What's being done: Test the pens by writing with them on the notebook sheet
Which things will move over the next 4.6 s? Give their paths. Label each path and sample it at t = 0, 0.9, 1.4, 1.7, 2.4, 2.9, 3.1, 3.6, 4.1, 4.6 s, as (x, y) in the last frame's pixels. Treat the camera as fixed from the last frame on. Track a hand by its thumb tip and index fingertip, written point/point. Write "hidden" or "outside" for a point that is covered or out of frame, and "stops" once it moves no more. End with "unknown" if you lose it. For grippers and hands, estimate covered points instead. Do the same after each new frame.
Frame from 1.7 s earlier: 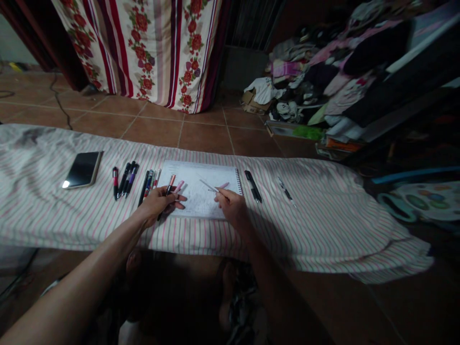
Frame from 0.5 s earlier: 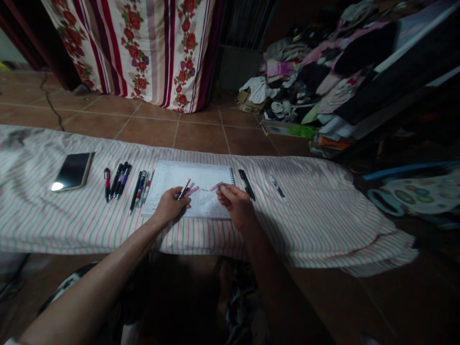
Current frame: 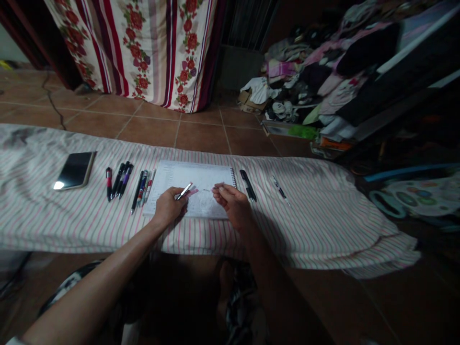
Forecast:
black pen barrel with copper end: (182, 194) (180, 195) (175, 205) (169, 205) (170, 205) (170, 205) (171, 205) (153, 231) hidden hidden
white pen refill: (218, 189) (218, 189) (190, 207) (182, 203) (180, 210) (185, 206) (198, 208) (237, 195) hidden hidden
right hand: (219, 188)/(216, 186) (220, 188)/(217, 186) (195, 206)/(187, 203) (180, 219)/(171, 217) (189, 208)/(183, 198) (194, 206)/(189, 195) (202, 201)/(200, 192) (219, 205)/(212, 204) unknown

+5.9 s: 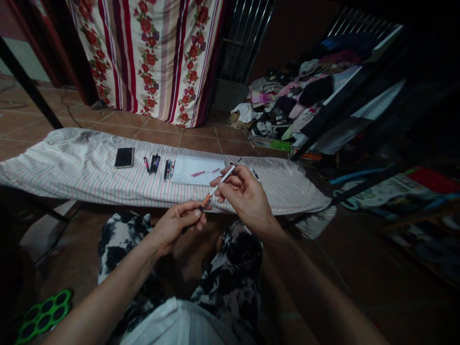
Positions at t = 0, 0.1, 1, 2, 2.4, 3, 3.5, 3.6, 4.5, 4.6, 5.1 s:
white pen refill: (225, 177) (225, 178) (228, 179) (227, 172) (229, 177) (232, 180) (232, 179) (233, 182) (232, 181) stops
left hand: (204, 212)/(210, 208) (205, 212)/(210, 209) (208, 215)/(216, 214) (209, 210)/(215, 212) (212, 212)/(217, 211) (212, 214)/(217, 210) (212, 210)/(217, 212) (213, 211)/(216, 207) stops
right hand: (217, 183)/(223, 174) (218, 181)/(223, 176) (219, 179)/(221, 185) (220, 172)/(219, 179) (222, 176)/(222, 182) (221, 180)/(223, 189) (223, 180)/(224, 187) (224, 181)/(225, 188) (222, 182)/(224, 190) stops

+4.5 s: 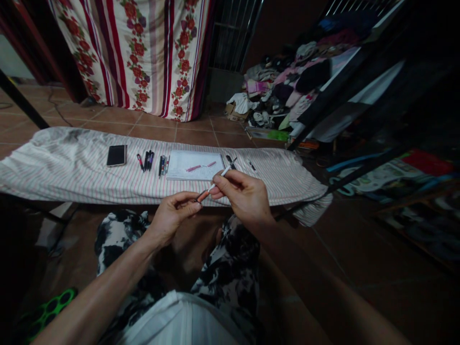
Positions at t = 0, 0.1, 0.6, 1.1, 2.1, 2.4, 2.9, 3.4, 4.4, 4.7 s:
black pen barrel with copper end: (197, 200) (197, 201) (196, 207) (192, 212) (201, 208) (200, 210) (202, 212) (203, 213) (210, 210) (211, 211)
white pen refill: (223, 174) (222, 173) (220, 175) (219, 168) (224, 160) (226, 158) (226, 159) (231, 160) (238, 155) (240, 152)
left hand: (204, 207)/(203, 199) (205, 208)/(200, 201) (206, 210)/(196, 204) (200, 203)/(211, 202) (211, 197)/(218, 201) (210, 196)/(215, 183) (211, 198)/(213, 195) (212, 201)/(218, 197) (212, 213)/(224, 216) (207, 216)/(226, 219)
right hand: (212, 176)/(216, 185) (212, 175)/(215, 184) (209, 176)/(212, 184) (207, 171)/(213, 180) (212, 175)/(208, 183) (212, 177)/(208, 182) (213, 184)/(206, 186) (215, 185)/(211, 192) (219, 176)/(217, 183) (224, 171)/(222, 179)

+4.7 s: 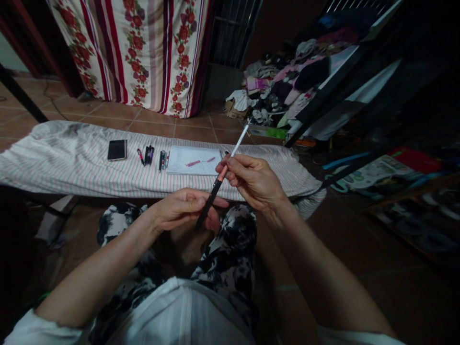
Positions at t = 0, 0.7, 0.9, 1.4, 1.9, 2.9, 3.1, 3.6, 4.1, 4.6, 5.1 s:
black pen barrel with copper end: (211, 197) (215, 197) (216, 196) (214, 203) (215, 197) (196, 183) (195, 180) (200, 189) (201, 197) (199, 200) (196, 202)
white pen refill: (239, 142) (243, 139) (245, 136) (237, 145) (238, 138) (240, 139) (238, 143) (233, 149) (225, 160) (222, 172) (216, 173)
left hand: (207, 201)/(226, 205) (222, 208)/(224, 215) (222, 207)/(222, 215) (221, 215)/(222, 224) (219, 208)/(222, 217) (197, 182)/(205, 182) (195, 180)/(204, 179) (204, 196)/(214, 197) (206, 204)/(211, 202) (205, 206)/(207, 202) (201, 208)/(203, 205)
right hand: (224, 160)/(221, 167) (223, 160)/(221, 170) (224, 160)/(221, 169) (221, 166)/(218, 174) (223, 162)/(218, 168) (233, 143)/(230, 145) (229, 149)/(227, 150) (222, 159)/(219, 158) (215, 174)/(211, 171) (214, 180)/(209, 176) (213, 183)/(211, 180)

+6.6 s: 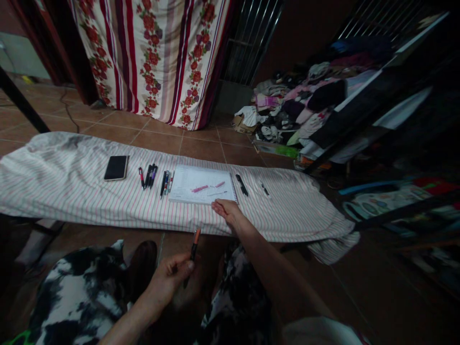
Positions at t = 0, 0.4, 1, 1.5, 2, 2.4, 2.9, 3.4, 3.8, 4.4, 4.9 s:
black pen barrel with copper end: (193, 255) (193, 263) (194, 283) (207, 289) (218, 287) (210, 280) (206, 275) (210, 283) (207, 270) (206, 281) (206, 285)
left hand: (198, 261)/(201, 262) (199, 275)/(202, 269) (204, 288)/(207, 278) (208, 293)/(225, 291) (222, 293)/(240, 295) (223, 292)/(230, 283) (212, 280)/(214, 269) (215, 288)/(216, 294) (209, 278)/(215, 262) (212, 289)/(211, 292) (210, 293)/(209, 298)
right hand: (215, 200)/(217, 201) (220, 206)/(223, 206) (201, 252)/(202, 246) (221, 246)/(220, 252) (229, 240)/(229, 247) (226, 247)/(220, 245) (212, 262)/(212, 262) (216, 265)/(212, 266) (213, 258)/(216, 273) (211, 275)/(209, 261) (218, 279)/(209, 246)

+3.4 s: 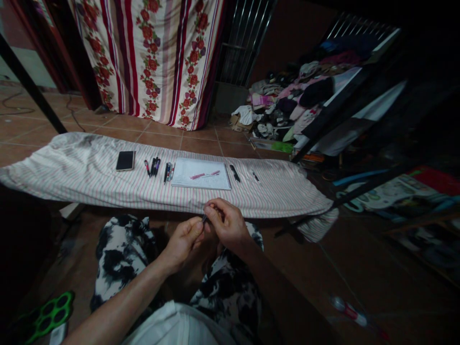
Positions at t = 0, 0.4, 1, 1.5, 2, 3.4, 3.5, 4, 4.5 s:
left hand: (206, 221)/(208, 230) (203, 219)/(208, 213) (204, 221)/(205, 229) (203, 224)/(203, 234) (201, 227)/(203, 232) (199, 227)/(202, 233) stops
right hand: (207, 208)/(205, 211) (205, 205)/(208, 216) (203, 211)/(202, 208) (208, 213)/(202, 198) (205, 212)/(204, 213) (203, 216)/(203, 203) (201, 216)/(205, 211) (201, 215)/(206, 212) (201, 217)/(203, 207)

